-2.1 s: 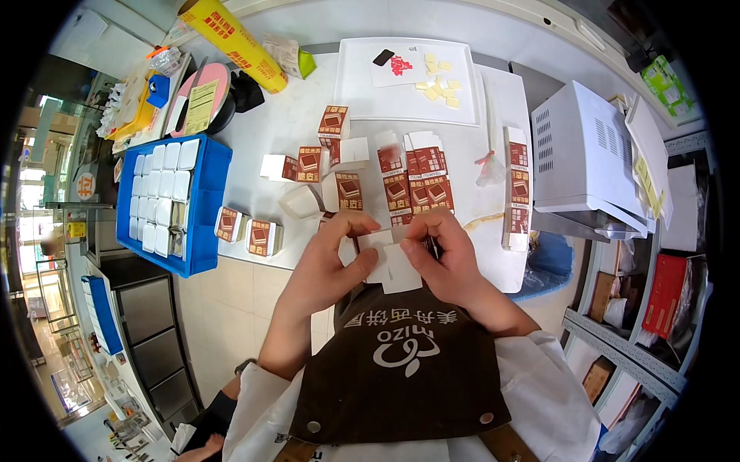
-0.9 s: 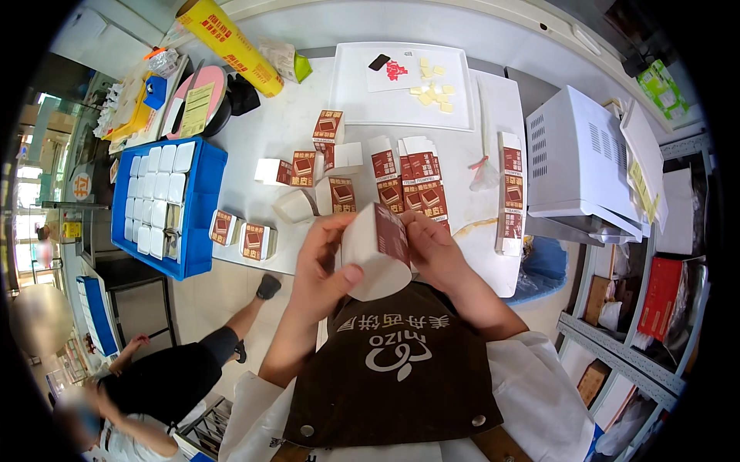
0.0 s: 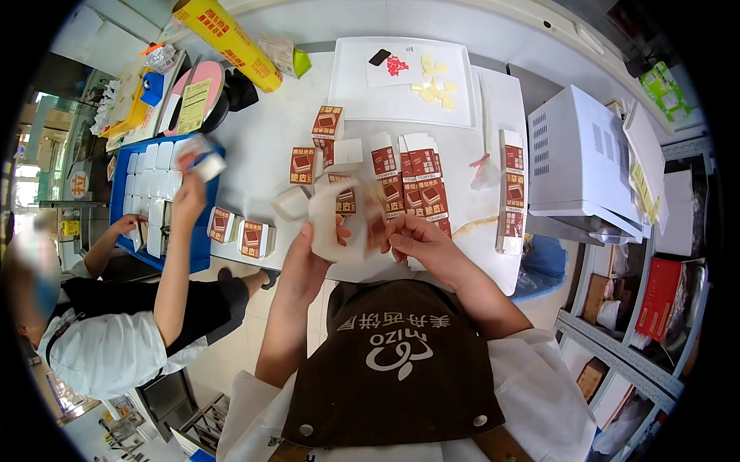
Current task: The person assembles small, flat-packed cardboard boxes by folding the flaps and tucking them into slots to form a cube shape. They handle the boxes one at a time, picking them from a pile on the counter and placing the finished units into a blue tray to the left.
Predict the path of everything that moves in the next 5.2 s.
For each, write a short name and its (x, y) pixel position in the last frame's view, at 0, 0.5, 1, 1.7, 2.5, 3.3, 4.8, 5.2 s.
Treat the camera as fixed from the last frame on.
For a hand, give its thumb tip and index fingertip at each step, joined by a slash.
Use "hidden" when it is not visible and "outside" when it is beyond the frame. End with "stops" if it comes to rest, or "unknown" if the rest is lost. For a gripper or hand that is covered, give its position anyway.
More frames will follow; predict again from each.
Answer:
brown and white cardboard sleeve: (345, 219) (244, 188) (268, 169) stops
brown and white cardboard sleeve: hidden (433, 199) (436, 200) (359, 212) (359, 322) (374, 265) (393, 260) (383, 245)
left hand: (302, 221)/(335, 215) (243, 200)/(257, 204) (259, 177)/(264, 186) (316, 174)/(321, 163) (300, 213)/(321, 179) (346, 238)/(325, 254) (407, 298)/(392, 232) (384, 275)/(366, 216)
right hand: (394, 238)/(387, 235) (425, 240)/(439, 212) (438, 235)/(444, 219) (419, 247)/(394, 245) (435, 279)/(422, 269) (406, 267)/(422, 265) (406, 224)/(408, 240) (417, 222)/(405, 234)

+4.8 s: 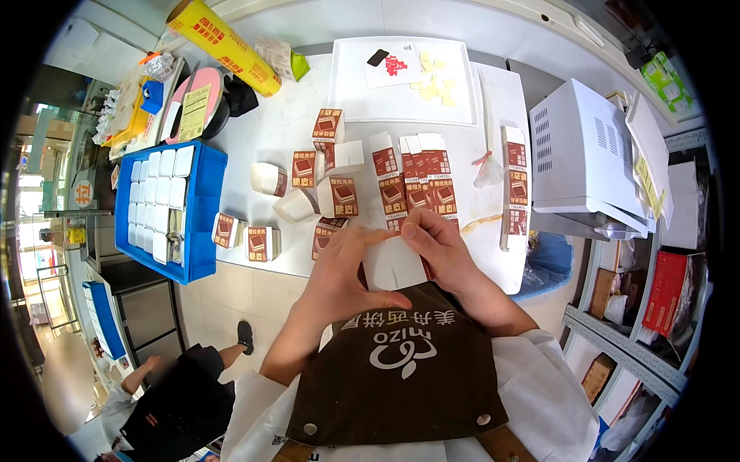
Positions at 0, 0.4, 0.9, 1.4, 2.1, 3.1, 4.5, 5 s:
brown and white cardboard sleeve: (393, 263) (383, 248) (351, 233) (376, 226) (252, 177) (261, 175) stops
brown and white cardboard sleeve: (391, 191) (391, 191) (391, 191) (391, 191) (391, 191) (375, 195) (371, 210) (366, 217)
left hand: (408, 301)/(391, 236) (384, 279)/(365, 220) (288, 221)/(337, 201) (328, 231)/(366, 214) (245, 187)/(258, 193) (365, 279)/(364, 273) (377, 236)/(377, 228) (384, 254)/(363, 233)
right hand: (405, 227)/(408, 243) (417, 225)/(405, 237) (404, 248)/(390, 246) (417, 221)/(404, 213) (398, 225)/(406, 196) (375, 209)/(389, 171) (376, 224)/(382, 212) (372, 230)/(369, 232)

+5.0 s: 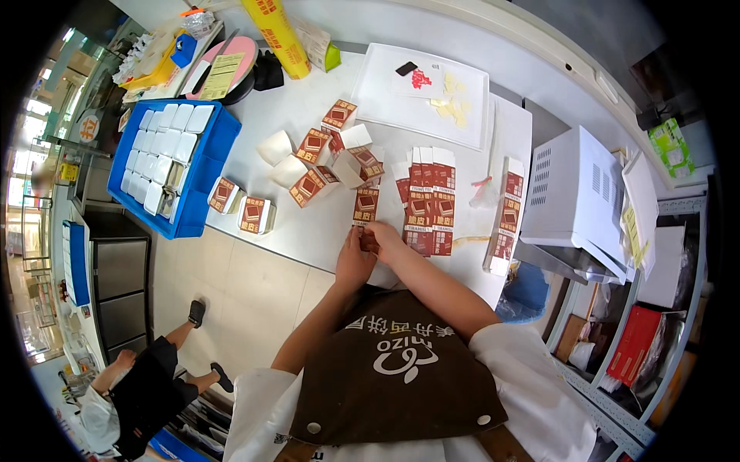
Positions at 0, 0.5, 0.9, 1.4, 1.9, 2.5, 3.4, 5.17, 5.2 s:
brown and white cardboard sleeve: (365, 208) (345, 202) (327, 213) (312, 203) (322, 190) (214, 196) (234, 211) (151, 181) (153, 180)
left hand: (371, 250)/(355, 226) (360, 265)/(352, 232) (337, 280)/(341, 259) (269, 242)/(274, 234) (338, 224)/(333, 225) (312, 190)/(315, 179) (325, 202)/(330, 200) (313, 235)/(302, 249) (315, 235)/(303, 249)
right hand: (365, 225)/(361, 226) (371, 227)/(368, 226) (361, 244)/(358, 239) (391, 214)/(380, 210) (383, 233)/(385, 213) (374, 236)/(331, 217) (367, 248)/(352, 233) (350, 274)/(360, 267) (350, 273)/(360, 266)

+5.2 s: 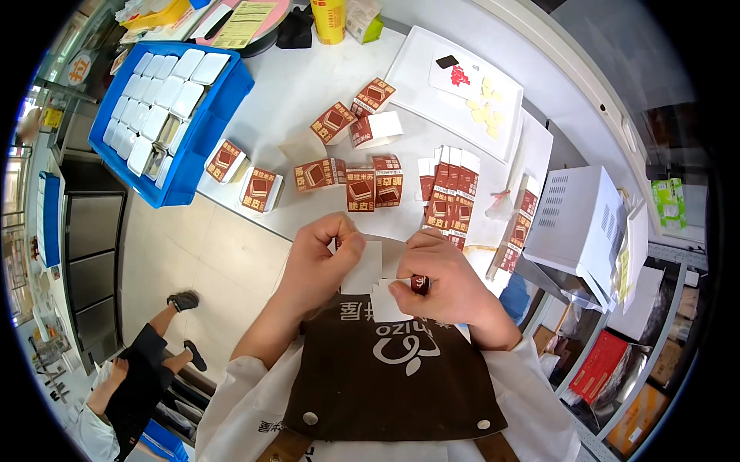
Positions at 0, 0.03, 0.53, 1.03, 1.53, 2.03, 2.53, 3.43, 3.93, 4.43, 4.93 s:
brown and white cardboard sleeve: (379, 277) (379, 277) (386, 266) (400, 257) (410, 249) (420, 237) (369, 225) (377, 215) (299, 101) (308, 109) (308, 109)
left hand: (359, 239)/(344, 254) (361, 239)/(345, 254) (370, 235)/(356, 250) (399, 264)/(395, 229) (418, 288)/(405, 214) (401, 248)/(408, 193) (308, 186)/(347, 166) (331, 180)/(358, 180) (276, 90)/(279, 105) (288, 107)/(271, 100) (412, 219)/(415, 207)
right hand: (397, 288)/(414, 284) (397, 287)/(414, 283) (400, 254)/(407, 259) (413, 239)/(416, 252) (430, 214)/(420, 224) (437, 229)/(416, 214) (401, 252)/(390, 242) (402, 226)/(397, 197) (444, 231)/(466, 214) (446, 238)/(459, 224) (477, 234)/(475, 236)

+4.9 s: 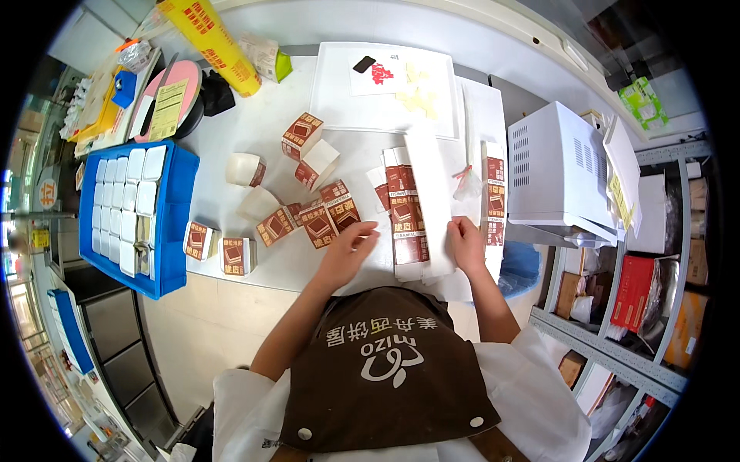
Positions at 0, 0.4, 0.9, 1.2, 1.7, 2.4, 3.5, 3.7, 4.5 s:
brown and white cardboard sleeve: (431, 199) (366, 212) (352, 215) (336, 213) (335, 219) (324, 251) (366, 299) (369, 290) (369, 279)
brown and white cardboard sleeve: hidden hidden hidden (395, 206) (399, 221) stops
left hand: (373, 237)/(374, 224) (378, 238)/(377, 202) (367, 234)/(353, 205) (358, 234)/(339, 205) (347, 230)/(331, 204) (267, 230)/(300, 193) (348, 281)/(346, 283) (346, 281)/(349, 273) (372, 307)/(359, 250)
right hand: (450, 223)/(450, 225) (400, 246)/(390, 245) (400, 251)/(392, 225) (413, 239)/(430, 209) (394, 258)/(386, 226) (392, 278)/(384, 266) (373, 278)/(388, 280) (376, 265)/(390, 272) (395, 233)/(388, 250)

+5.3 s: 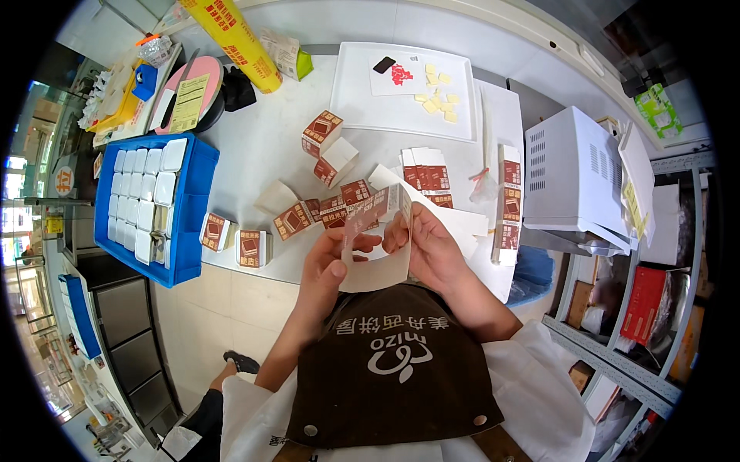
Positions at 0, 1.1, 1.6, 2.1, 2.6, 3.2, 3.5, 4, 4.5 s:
brown and white cardboard sleeve: (377, 240) (274, 163) (269, 166) hidden hidden hidden hidden hidden hidden
brown and white cardboard sleeve: (421, 206) (421, 206) (417, 197) (428, 191) (329, 265) (348, 274) (341, 282) (347, 278) (365, 276)
left hand: (340, 264)/(357, 230) (261, 164)/(260, 184) (372, 226)/(371, 213) (391, 222)/(386, 209) (283, 198)/(296, 214) (337, 229)/(337, 244) (351, 247)/(345, 261) (373, 273)/(364, 256) (384, 299)/(371, 251)
right hand: (416, 219)/(398, 222) (436, 244)/(452, 220) (439, 242)/(447, 226) (458, 224)/(460, 223) (415, 277)/(416, 271) (382, 265)/(376, 256) (378, 277)/(365, 248) (382, 255)/(377, 233) (384, 249)/(379, 232)

